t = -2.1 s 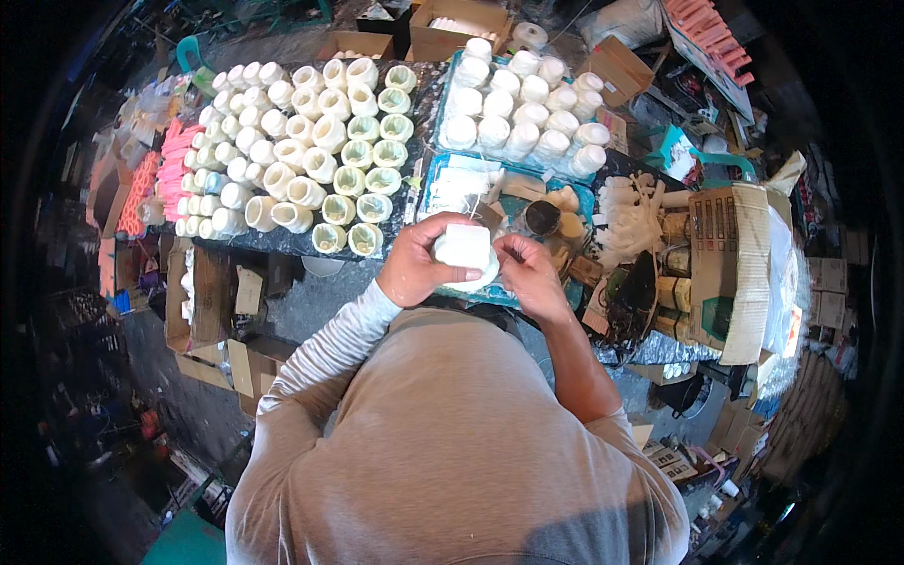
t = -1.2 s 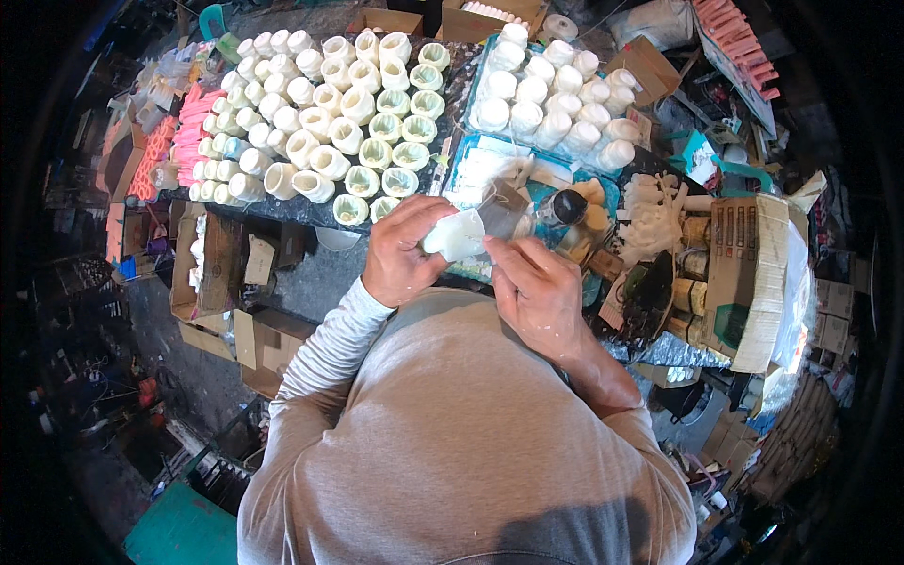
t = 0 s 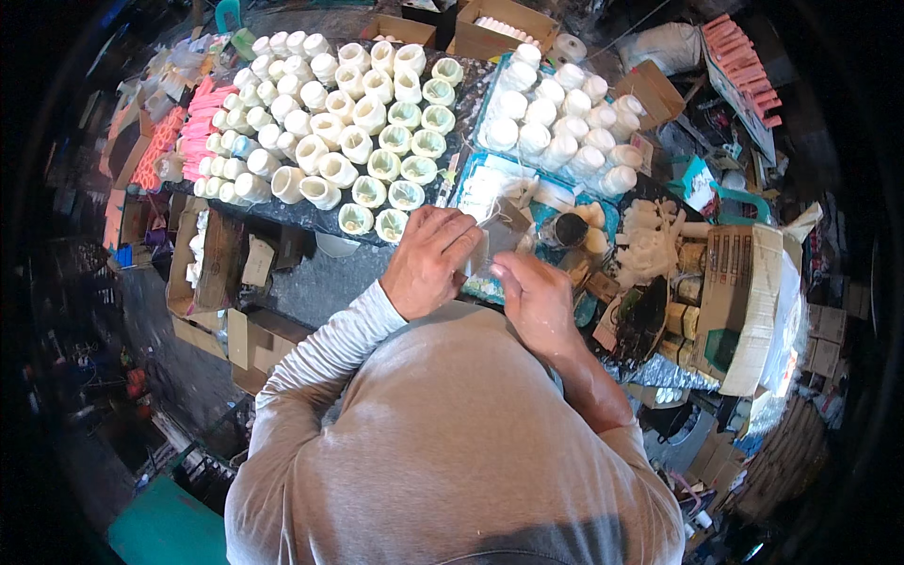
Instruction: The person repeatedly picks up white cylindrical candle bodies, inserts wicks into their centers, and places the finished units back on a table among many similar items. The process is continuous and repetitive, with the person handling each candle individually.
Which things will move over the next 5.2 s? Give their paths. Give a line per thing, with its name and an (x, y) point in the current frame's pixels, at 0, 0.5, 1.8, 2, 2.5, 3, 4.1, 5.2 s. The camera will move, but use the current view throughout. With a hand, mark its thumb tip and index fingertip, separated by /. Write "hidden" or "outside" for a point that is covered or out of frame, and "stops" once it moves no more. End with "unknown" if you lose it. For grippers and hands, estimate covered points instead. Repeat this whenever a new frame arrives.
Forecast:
white cylindrical candle mold: (473, 251) (476, 250) (495, 296) (502, 303) (501, 288) (501, 284) (489, 301) (486, 285)
left hand: (454, 272)/(479, 233) (466, 264)/(483, 228) (507, 322)/(494, 246) (511, 332)/(504, 258) (509, 320)/(500, 255) (508, 311)/(498, 248) (489, 294)/(501, 287) (488, 280)/(491, 269)
right hand: (496, 271)/(497, 260) (488, 270)/(496, 244) (509, 309)/(499, 291) (512, 308)/(498, 291) (545, 266)/(540, 243) (556, 222)/(548, 224) (501, 277)/(499, 273) (504, 260)/(504, 254)

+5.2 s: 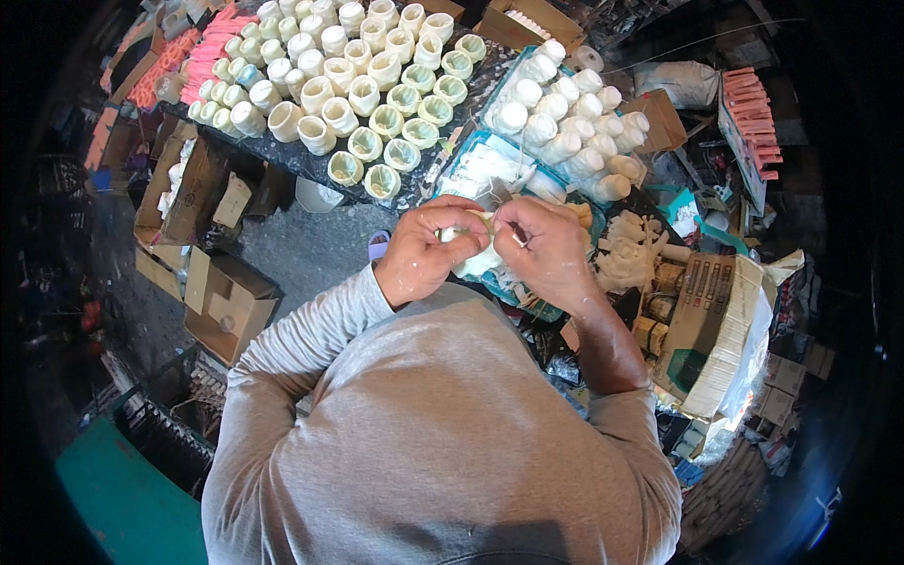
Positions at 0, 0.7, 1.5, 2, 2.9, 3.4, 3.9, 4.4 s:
white cylindrical candle mold: (476, 250) (479, 224) (482, 222) (482, 226) (493, 223) (456, 145) (446, 125) (442, 122)
thin metal wick needle: hidden (526, 234) hidden hidden (513, 217) (478, 208) (495, 239) (500, 258)
white wick string: (517, 236) (599, 243) (551, 236) (536, 241) (540, 213) (472, 187) (471, 173) (457, 160)
left hand: (479, 245)/(485, 235) (475, 226)/(474, 225) (474, 223)/(480, 218) (485, 230)/(496, 213) (483, 213)/(492, 206) (468, 153)/(462, 119) (430, 105)/(448, 98) (411, 91)/(439, 93)
right hand: (502, 227)/(502, 220) (541, 223)/(536, 222) (509, 224)/(511, 217) (502, 218)/(508, 209) (530, 224)/(537, 207) (489, 233)/(483, 222) (510, 271)/(502, 258) (518, 277)/(507, 268)

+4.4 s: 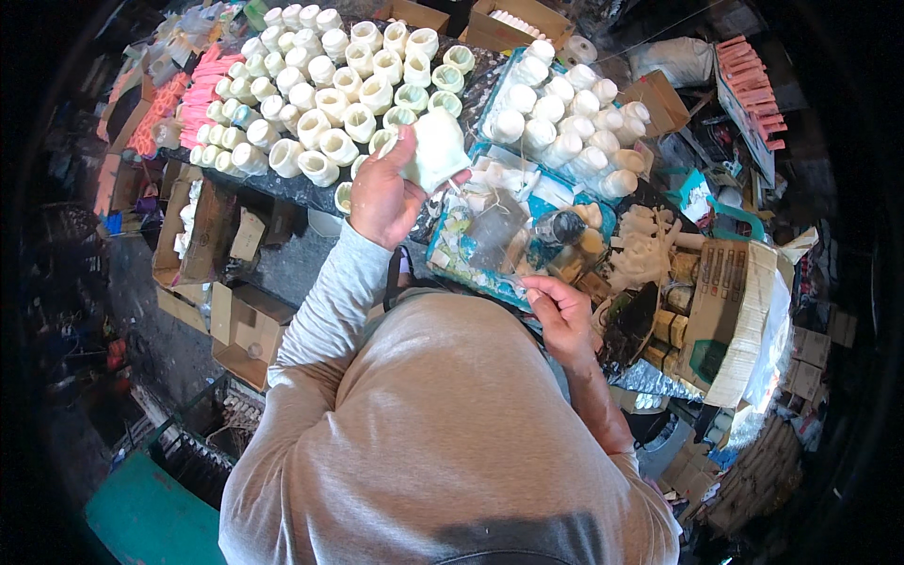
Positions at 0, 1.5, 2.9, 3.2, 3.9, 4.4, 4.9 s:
white cylindrical candle mold: (435, 150) (435, 159) (482, 205) (479, 204) (471, 212) (444, 213) (459, 220)
white wick string: (455, 186) hidden hidden hidden (466, 200) (431, 209) (450, 217)
left hand: (400, 125)/(428, 120) (452, 175)/(449, 147) (464, 228)/(475, 196) (464, 210)/(470, 198) (463, 189)/(467, 184) (420, 204)/(429, 200) (436, 208)/(442, 203)
right hand: (529, 293)/(518, 284) (488, 219)/(488, 203) (495, 242)/(503, 195) (484, 241)/(488, 202) (474, 241)/(474, 205) (580, 202)/(571, 199) (612, 192)/(643, 173)

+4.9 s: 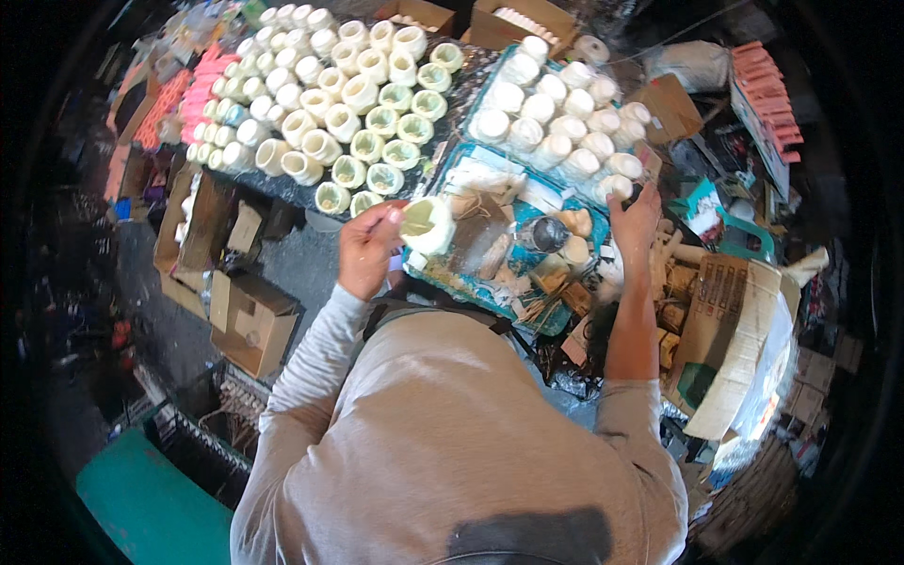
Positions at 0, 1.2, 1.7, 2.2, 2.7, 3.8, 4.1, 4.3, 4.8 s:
white cylindrical candle mold: (427, 225) (438, 135) (417, 179) (417, 181) (461, 111) (468, 78) stops
white wick string: (414, 222) (476, 140) hidden hidden hidden hidden hidden hidden hidden
small flat tool with yellow-green band: hidden hidden hidden hidden hidden (423, 147) (423, 147) (433, 143) (465, 221)
left hand: (398, 212)/(407, 207) (405, 149)/(425, 147) (405, 152)/(413, 175) (410, 159)/(429, 178) (389, 129)/(412, 148) (417, 263)/(412, 241) (421, 236)/(404, 215) (421, 225)/(410, 216) (427, 215)/(421, 207)
right hand: (601, 198)/(637, 179) (433, 155)/(463, 109) (428, 208)/(412, 132) (433, 189)/(433, 166) (477, 107)/(471, 98) (438, 184)/(447, 179) (427, 175)/(436, 172) (428, 174)/(432, 176) (470, 238)/(469, 235)

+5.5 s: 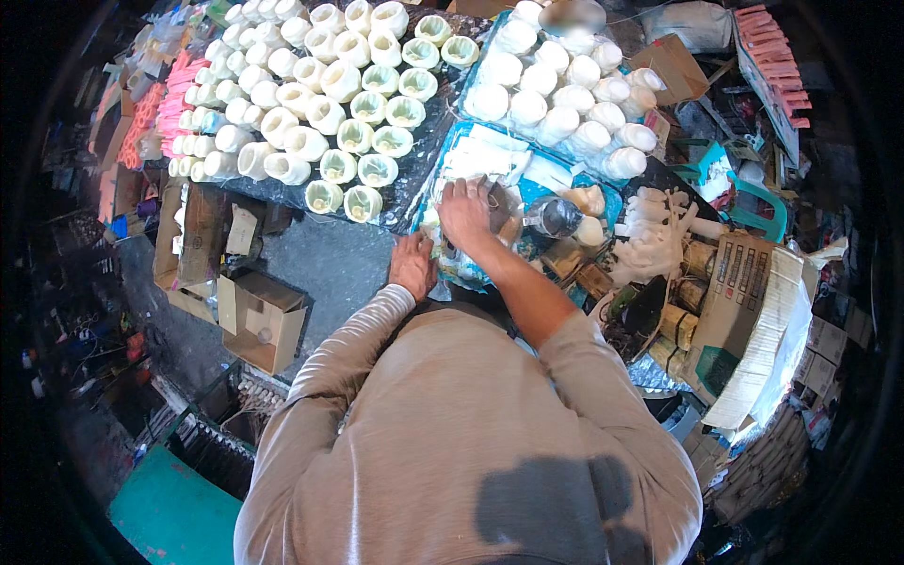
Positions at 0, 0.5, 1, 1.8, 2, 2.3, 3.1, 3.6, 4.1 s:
small white cloth strip: (547, 174) (541, 178) (534, 182) (461, 249) (445, 245) (407, 203) (331, 174) hidden hidden
left hand: (434, 262)/(430, 242) (430, 274)/(425, 256) (469, 240)/(459, 217) (455, 262)/(455, 254) (435, 263)/(429, 259) (287, 196)/(280, 184) (289, 162)/(295, 146) (286, 159)/(293, 144) (267, 174)/(268, 162)
right hand: (450, 206)/(454, 194) (518, 150)/(520, 153) (552, 179)/(549, 172) (462, 247)/(460, 246) (441, 251)/(438, 248) (400, 209)/(404, 203) (310, 181)/(315, 163) (302, 174)/(293, 163) (320, 221)/(329, 214)

